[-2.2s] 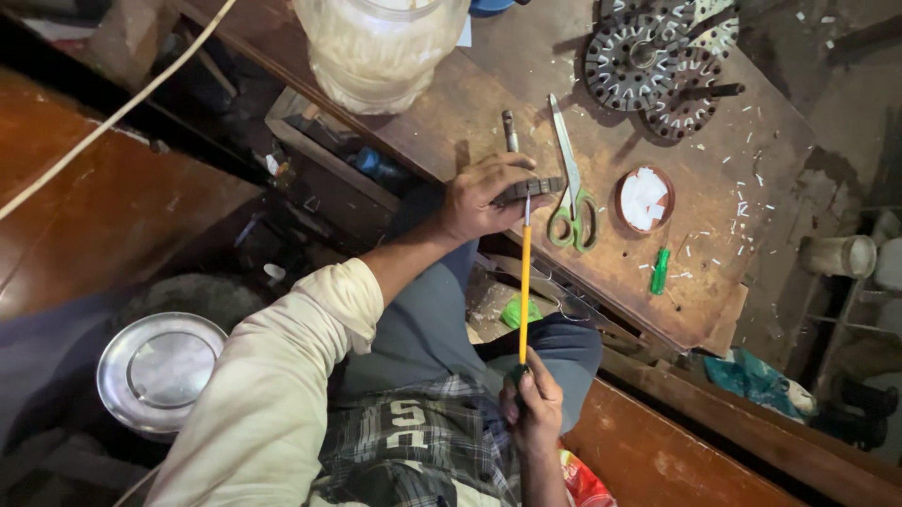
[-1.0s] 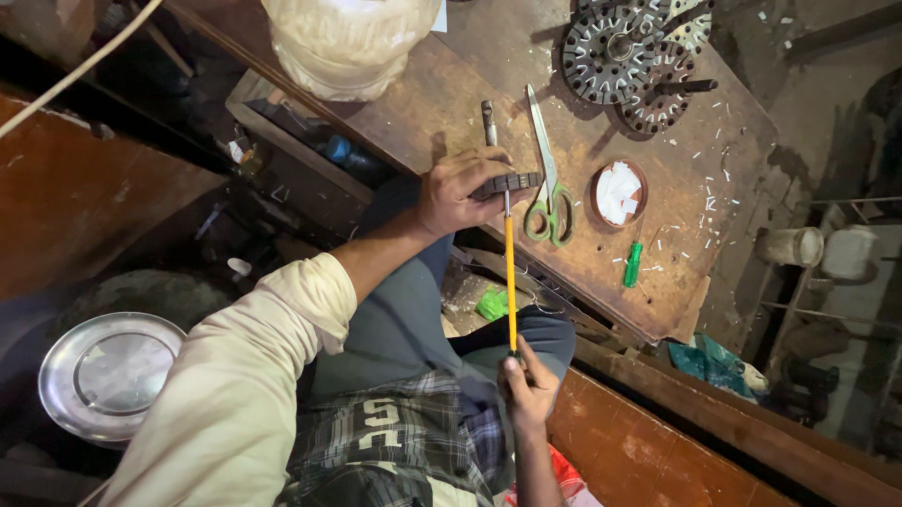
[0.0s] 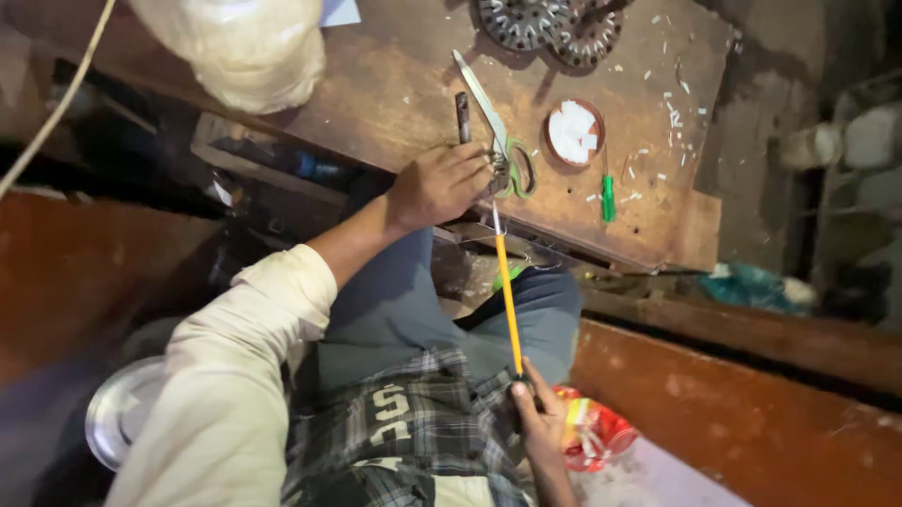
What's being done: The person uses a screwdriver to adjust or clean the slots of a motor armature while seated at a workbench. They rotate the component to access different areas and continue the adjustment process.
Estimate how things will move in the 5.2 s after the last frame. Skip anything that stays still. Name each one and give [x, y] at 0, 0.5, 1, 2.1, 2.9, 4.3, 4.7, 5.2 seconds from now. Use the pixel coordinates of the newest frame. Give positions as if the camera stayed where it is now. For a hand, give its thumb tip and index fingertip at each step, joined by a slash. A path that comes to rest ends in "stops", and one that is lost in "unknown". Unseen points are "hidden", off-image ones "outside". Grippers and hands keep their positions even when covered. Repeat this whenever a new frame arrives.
slotted metal motor armature with shaft: [486, 169] [488, 175] [485, 175] [482, 180] [483, 183] [488, 182] [486, 184] [482, 187]
long yellow-shaft screwdriver: [509, 307] [497, 299] [476, 307] [471, 312] [475, 312] [510, 321] stops
left hand: [486, 188]/[487, 170] [494, 211]/[493, 149] [481, 215]/[497, 145] [480, 220]/[485, 164] [480, 219]/[485, 167] [483, 220]/[495, 142] [481, 221]/[489, 135] [470, 223]/[480, 144]
right hand: [516, 387]/[524, 360] [506, 377]/[506, 349] [495, 384]/[491, 359] [493, 393]/[490, 366] [495, 392]/[491, 366] [538, 407]/[536, 383] [538, 404]/[534, 381] [538, 404]/[542, 379]

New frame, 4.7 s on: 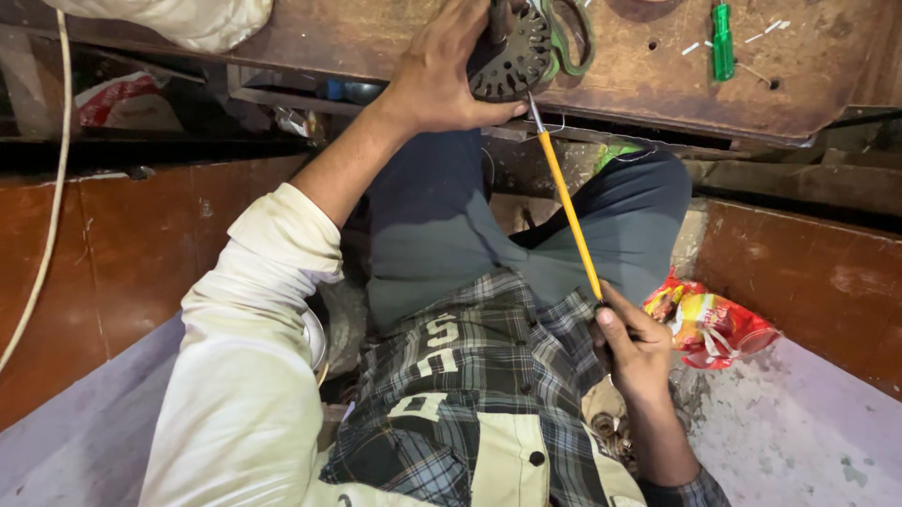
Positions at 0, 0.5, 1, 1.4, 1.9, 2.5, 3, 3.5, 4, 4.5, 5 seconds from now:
slotted metal motor armature with shaft: [509, 54] [510, 58] [509, 55] [446, 14] [332, 100] [329, 188] [324, 193] [307, 190] [312, 198] [281, 201] [271, 201]
long yellow-shaft screwdriver: [572, 221] [575, 221] [576, 215] [608, 257] [576, 248] [549, 261] [550, 263] [554, 249] [546, 266] [536, 261] [531, 268]
left hand: [514, 106]/outside [505, 110]/outside [508, 106]/outside [491, 91]/outside [421, 211]/[295, 44] [425, 272]/[280, 167] [423, 259]/[268, 184] [400, 223]/[257, 199] [383, 245]/[253, 210] [362, 237]/[229, 210] [352, 224]/[221, 202]
right hand: [603, 313]/[601, 286] [602, 314]/[609, 285] [604, 312]/[613, 284] [636, 355]/[649, 325] [613, 342]/[627, 316] [603, 348]/[615, 323] [603, 351]/[613, 322] [610, 336]/[613, 305] [608, 350]/[616, 318] [612, 348]/[615, 318] [612, 358]/[615, 329]

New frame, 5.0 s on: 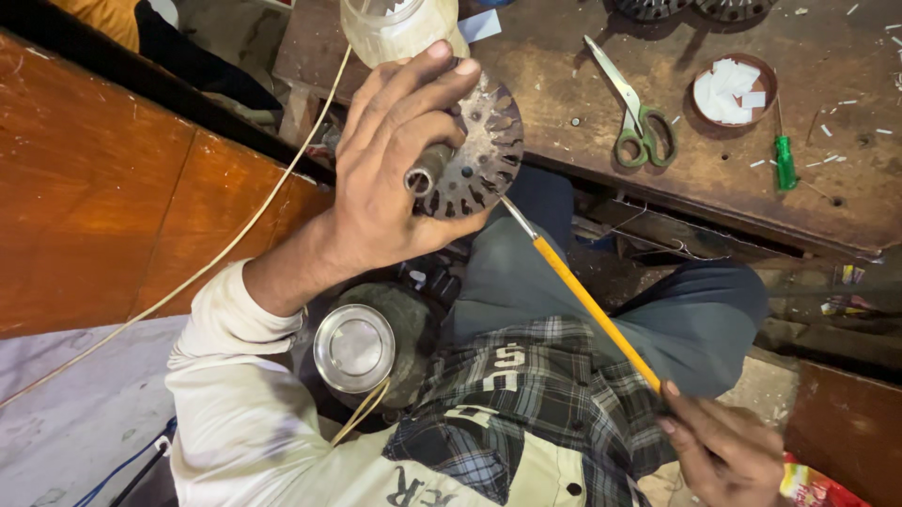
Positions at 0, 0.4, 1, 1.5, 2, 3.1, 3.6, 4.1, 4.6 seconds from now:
slotted metal motor armature with shaft: [467, 152] [471, 152] [475, 154] [473, 153] [467, 154] [483, 148] [484, 148] [486, 151] [465, 152]
long yellow-shaft screwdriver: [600, 318] [604, 328] [607, 326] [609, 338] [600, 327] [597, 325] [601, 323] [595, 323] [589, 317]
left hand: [497, 190]/[455, 133] [504, 203]/[453, 137] [507, 220]/[458, 148] [508, 217]/[457, 138] [505, 211]/[446, 146] [512, 224]/[469, 127] [517, 216]/[474, 121] [519, 208]/[474, 122] [497, 197]/[448, 124]
right hand: [671, 421]/[676, 389] [669, 424]/[669, 389] [680, 418]/[684, 387] [678, 428]/[676, 394] [666, 417]/[673, 389] [661, 419]/[659, 388] [657, 421]/[657, 387] [649, 417]/[649, 388] [649, 406]/[660, 377]

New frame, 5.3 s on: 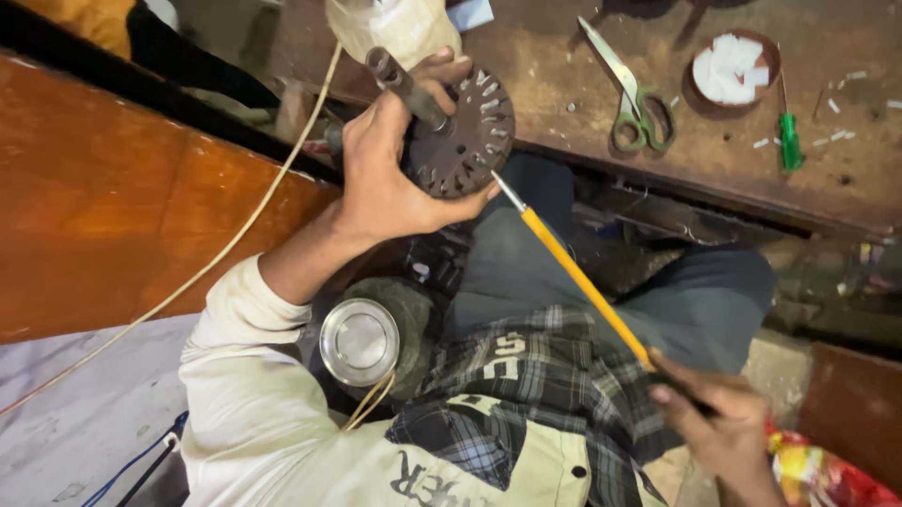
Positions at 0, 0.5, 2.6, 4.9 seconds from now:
slotted metal motor armature with shaft: [457, 135] [582, 209] hidden [604, 134]
long yellow-shaft screwdriver: [592, 294] [676, 395] [661, 297] [697, 276]
left hand: [492, 177]/[444, 109] [596, 248]/[576, 180] unknown
right hand: [658, 389]/[662, 356] [716, 502]/[727, 474] [671, 386]/[678, 362] [705, 368]/[712, 340]

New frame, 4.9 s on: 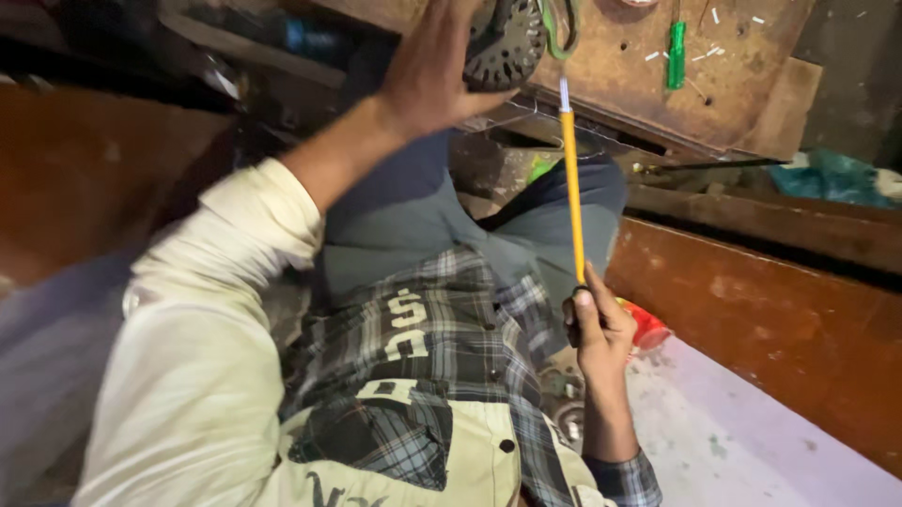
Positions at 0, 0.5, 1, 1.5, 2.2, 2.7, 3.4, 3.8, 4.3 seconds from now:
slotted metal motor armature with shaft: [503, 45] outside outside outside [504, 1] outside outside outside outside
long yellow-shaft screwdriver: [575, 206] [516, 170] [518, 150] [518, 156] [543, 192] [567, 179] [597, 186] [606, 177] [614, 163]
left hand: [504, 93]/[492, 19] outside outside [494, 5]/outside [518, 21]/outside [528, 19]/outside [561, 4]/outside [570, 12]/outside [571, 10]/outside
right hand: [581, 294]/[585, 265] [533, 263]/[541, 232] [531, 249]/[544, 212] [530, 255]/[543, 221] [557, 278]/[567, 245] [586, 264]/[597, 228] [615, 270]/[623, 236] [622, 263]/[630, 229] [629, 253]/[633, 216]

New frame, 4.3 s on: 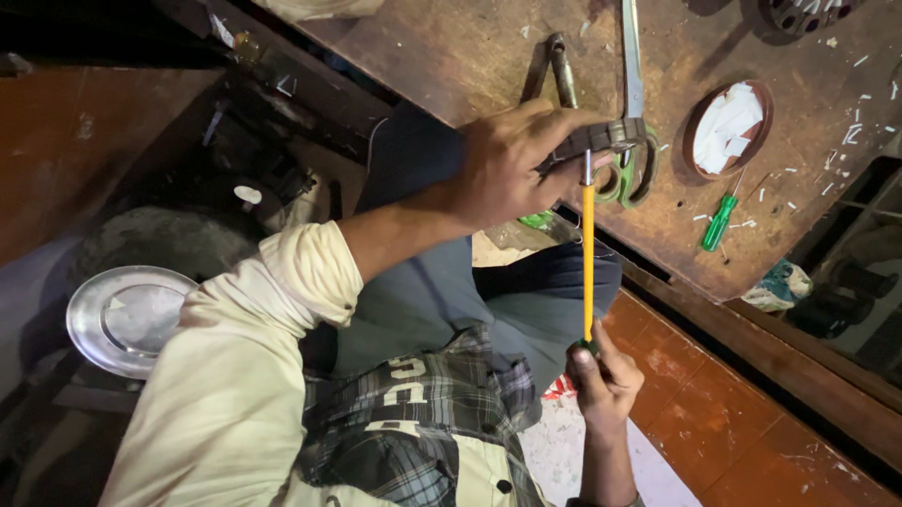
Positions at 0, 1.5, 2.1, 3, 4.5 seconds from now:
slotted metal motor armature with shaft: [592, 139] [574, 116] [575, 113] [574, 110] [582, 168]
long yellow-shaft screwdriver: [588, 268] [575, 252] [567, 246] [569, 241] [562, 301]
left hand: [594, 160]/[593, 122] [581, 131]/[575, 103] [584, 127]/[581, 92] [583, 122]/[579, 91] [582, 183]/[589, 157]
right hand: [579, 352]/[590, 321] [571, 341]/[582, 310] [559, 330]/[570, 299] [562, 330]/[572, 297] [552, 395]/[563, 361]

